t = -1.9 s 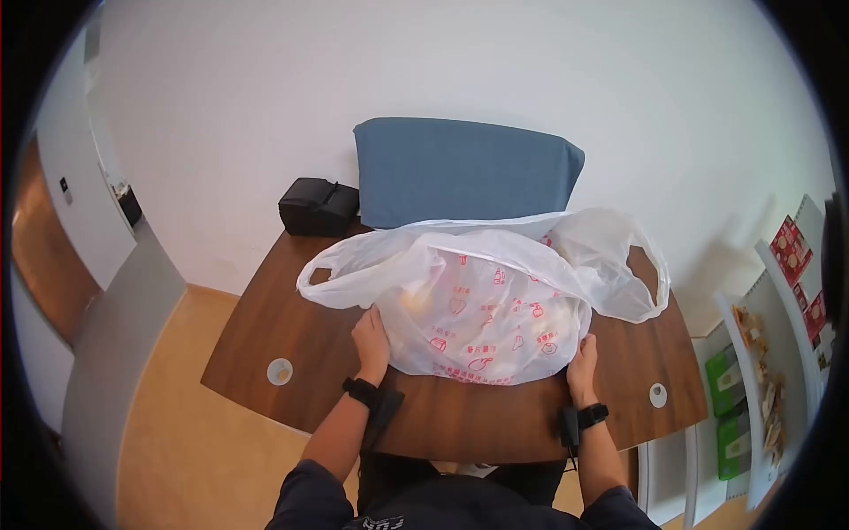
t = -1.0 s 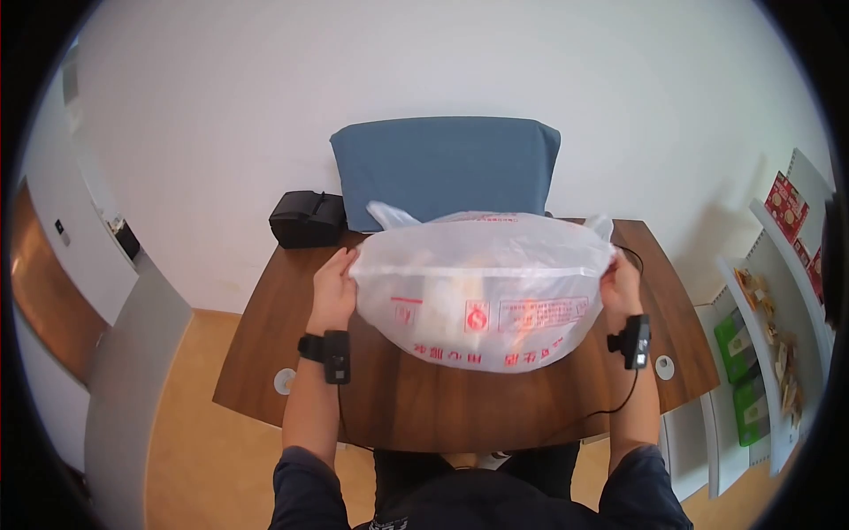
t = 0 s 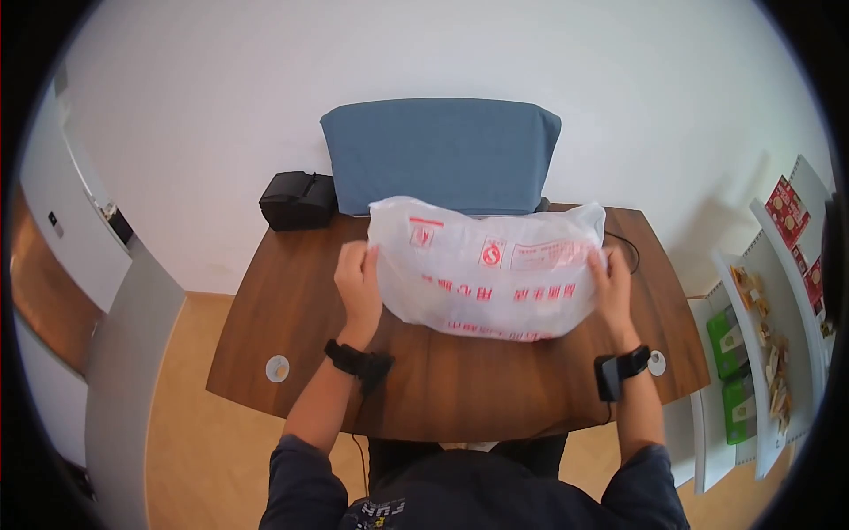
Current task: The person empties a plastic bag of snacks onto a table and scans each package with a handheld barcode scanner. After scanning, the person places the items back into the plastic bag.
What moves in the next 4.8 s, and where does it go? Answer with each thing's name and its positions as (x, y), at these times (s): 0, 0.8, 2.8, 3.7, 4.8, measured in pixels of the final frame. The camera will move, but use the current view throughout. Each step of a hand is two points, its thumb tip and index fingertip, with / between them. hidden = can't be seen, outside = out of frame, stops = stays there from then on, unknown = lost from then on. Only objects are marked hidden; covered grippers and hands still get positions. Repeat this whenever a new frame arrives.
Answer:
white plastic bag with red print: (486, 272) (500, 173) (189, 188) (211, 337) (261, 330)
left hand: (376, 249)/(372, 250) (381, 26)/(392, 33) (272, 293)/(251, 278) (175, 368)/(182, 347) (267, 392)/(260, 378)
right hand: (590, 255)/(594, 261) (620, 26)/(616, 33) unknown

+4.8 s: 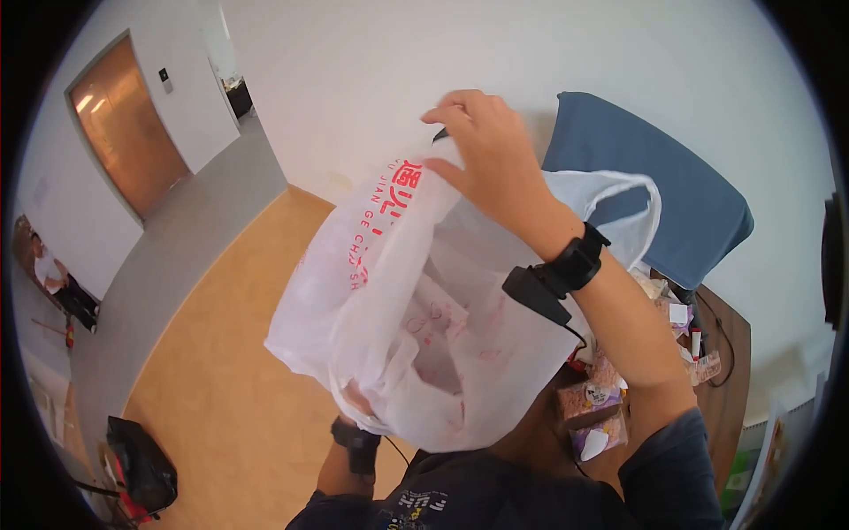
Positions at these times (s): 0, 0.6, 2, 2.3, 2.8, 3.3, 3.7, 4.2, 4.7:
white plastic bag with red print: (431, 305) (409, 285) (415, 277) (410, 272) stops
left hand: (391, 364)/(385, 342) (291, 337)/(308, 317) (453, 191)/(462, 165) (469, 238)/(486, 222) (481, 222)/(477, 207) (508, 342)/(534, 313) (595, 440)/(619, 417) (590, 461)/(615, 434) (587, 461)/(613, 431)
right hand: (437, 159)/(442, 129) (465, 294)/(469, 272) (477, 302)/(469, 267) (468, 308)/(461, 287) (451, 408)/(439, 379) (521, 455)/(509, 419) (638, 452)/(633, 427) (718, 363)/(716, 362) (691, 317)/(692, 313)

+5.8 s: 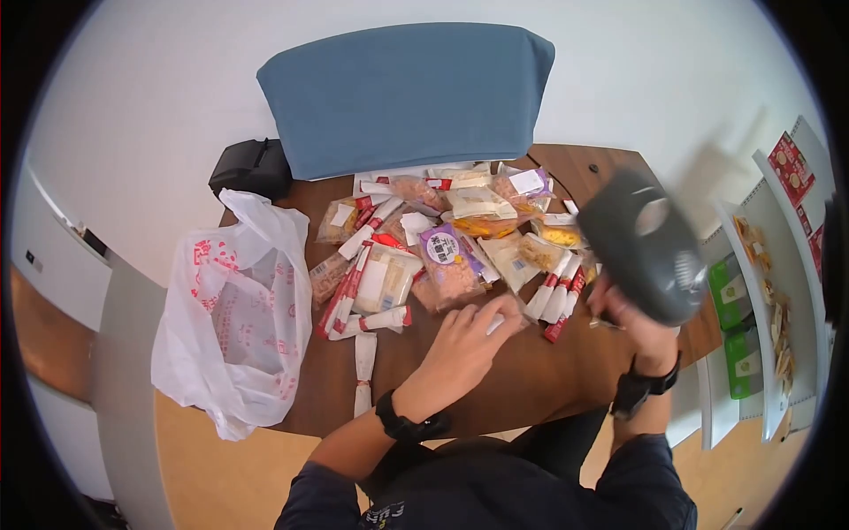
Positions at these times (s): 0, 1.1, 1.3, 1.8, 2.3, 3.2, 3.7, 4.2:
black handheld barcode scanner: (643, 252) (477, 273) (466, 278) (462, 282) (458, 288) (460, 286) (465, 269) (462, 270)
clear pack of brown snack with purple label: (503, 318) (399, 257) (398, 255) (399, 254) (400, 257) (399, 256) (387, 249) (240, 302)
left hand: (486, 346)/(517, 320) (354, 257)/(401, 249) (348, 257)/(396, 248) (345, 257)/(395, 248) (350, 255)/(399, 252) (350, 255)/(399, 254) (333, 256)/(385, 244) (223, 288)/(238, 286)
right hand: (588, 307)/(609, 249) (482, 309)/(486, 280) (475, 312)/(482, 286) (472, 318)/(480, 289) (471, 321)/(477, 289) (472, 320)/(479, 289) (470, 302)/(486, 283) (467, 301)/(482, 278)

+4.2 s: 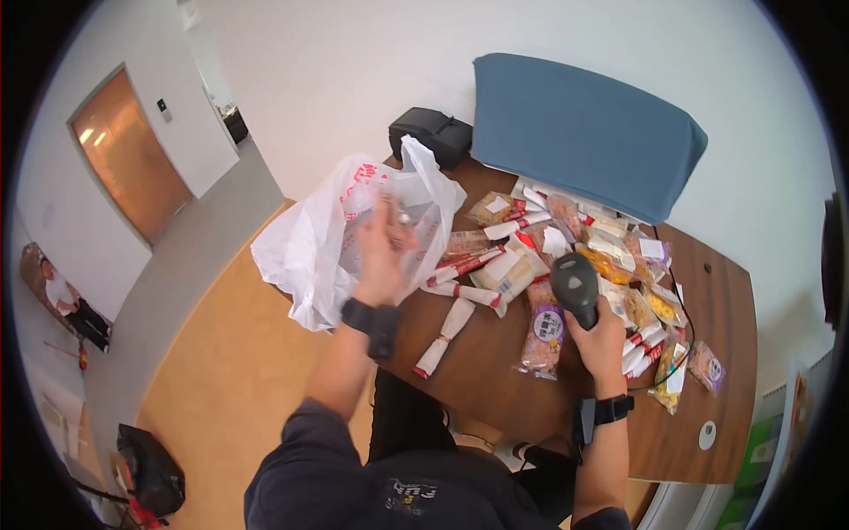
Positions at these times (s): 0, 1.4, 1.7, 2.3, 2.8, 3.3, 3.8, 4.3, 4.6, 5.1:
black handheld barcode scanner: (576, 288) (583, 285) (612, 279) (585, 286) (585, 287) (580, 293) (571, 298) stops
clear pack of brown snack with purple label: (386, 223) (389, 244) stops
clear pack of brown snack with purple label: (543, 341) (543, 332) (542, 264) (550, 263) stops
left hand: (382, 204)/(391, 210) (551, 357)/(553, 312) (519, 247)/(547, 249) (509, 232)/(551, 239) (523, 239)/(555, 244) (513, 237)/(540, 241) (513, 237)/(538, 241) (516, 240)/(540, 244) (515, 239)/(541, 244) (522, 239)/(549, 247)
right hand: (568, 314)/(587, 303) (578, 313)/(596, 298) (596, 307)/(616, 293) (575, 313)/(590, 296) (574, 315)/(588, 301) (568, 319)/(585, 305) (560, 327)/(579, 306) stops

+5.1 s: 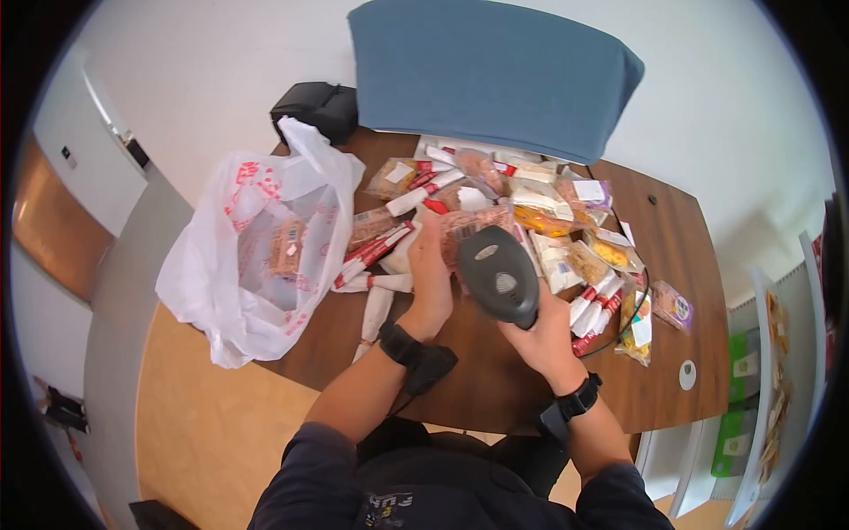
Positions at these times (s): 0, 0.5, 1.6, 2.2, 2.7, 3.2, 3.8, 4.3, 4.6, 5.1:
black handheld barcode scanner: (499, 276) (524, 250) (516, 255) (517, 258) (495, 278) (493, 279) (480, 285) stops
clear pack of brown snack with purple label: (471, 229) (376, 194) (256, 238) stops
white and pale yellow snack pack: (417, 250) (417, 250) (435, 241) (458, 206) (458, 211) (452, 213) (461, 209) stops
left hand: (430, 214)/(467, 215) (301, 225)/(350, 200) (436, 277)/(402, 227) (454, 236)/(433, 182) (447, 237)/(434, 190) (446, 240)/(433, 190) (468, 241)/(433, 188) (459, 237)/(435, 190) stops
right hand: (496, 313)/(514, 283) (512, 284)/(525, 267) (511, 287)/(526, 269) (507, 294)/(526, 275) (496, 313)/(503, 282) (499, 319)/(506, 286) (488, 324)/(500, 289) stops

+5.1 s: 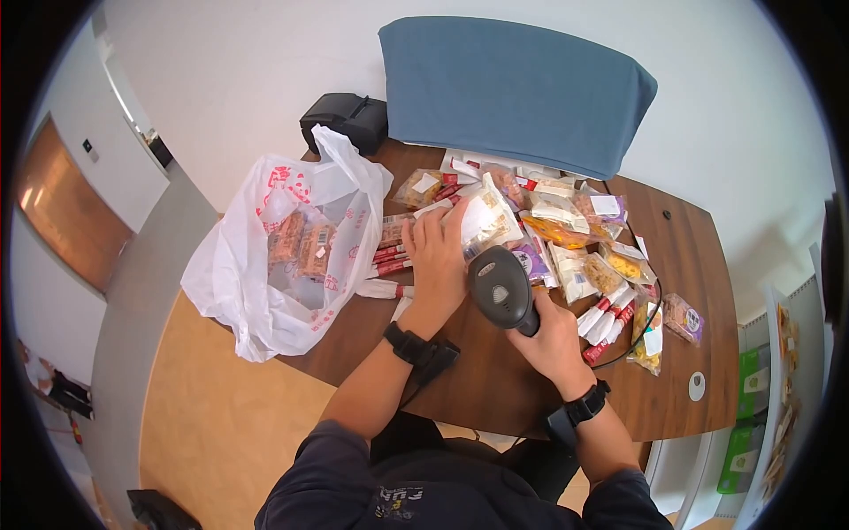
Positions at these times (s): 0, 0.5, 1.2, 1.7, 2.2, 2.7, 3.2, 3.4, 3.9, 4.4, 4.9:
black handheld barcode scanner: (503, 289) (505, 286) (503, 288) (503, 288) (503, 288) (504, 288) (546, 261) (547, 258) (541, 259) stops
white and pale yellow snack pack: (486, 219) (487, 217) (486, 218) (486, 218) (486, 217) (484, 217) (467, 200) (434, 174) (315, 243) (297, 280) (297, 280)
red and white stick packet: (401, 310) (401, 310) (401, 310) (401, 310) (401, 310) (401, 310) (401, 310) (401, 310) (401, 310) (402, 321) (474, 256)
left hand: (481, 249)/(461, 199) (476, 250)/(461, 200) (477, 250)/(460, 200) (480, 250)/(461, 200) (476, 250)/(460, 200) (473, 249)/(459, 199) (467, 234)/(433, 189) (442, 211)/(394, 162) (326, 243)/(292, 206) (403, 343)/(383, 328) (470, 231)/(483, 253)

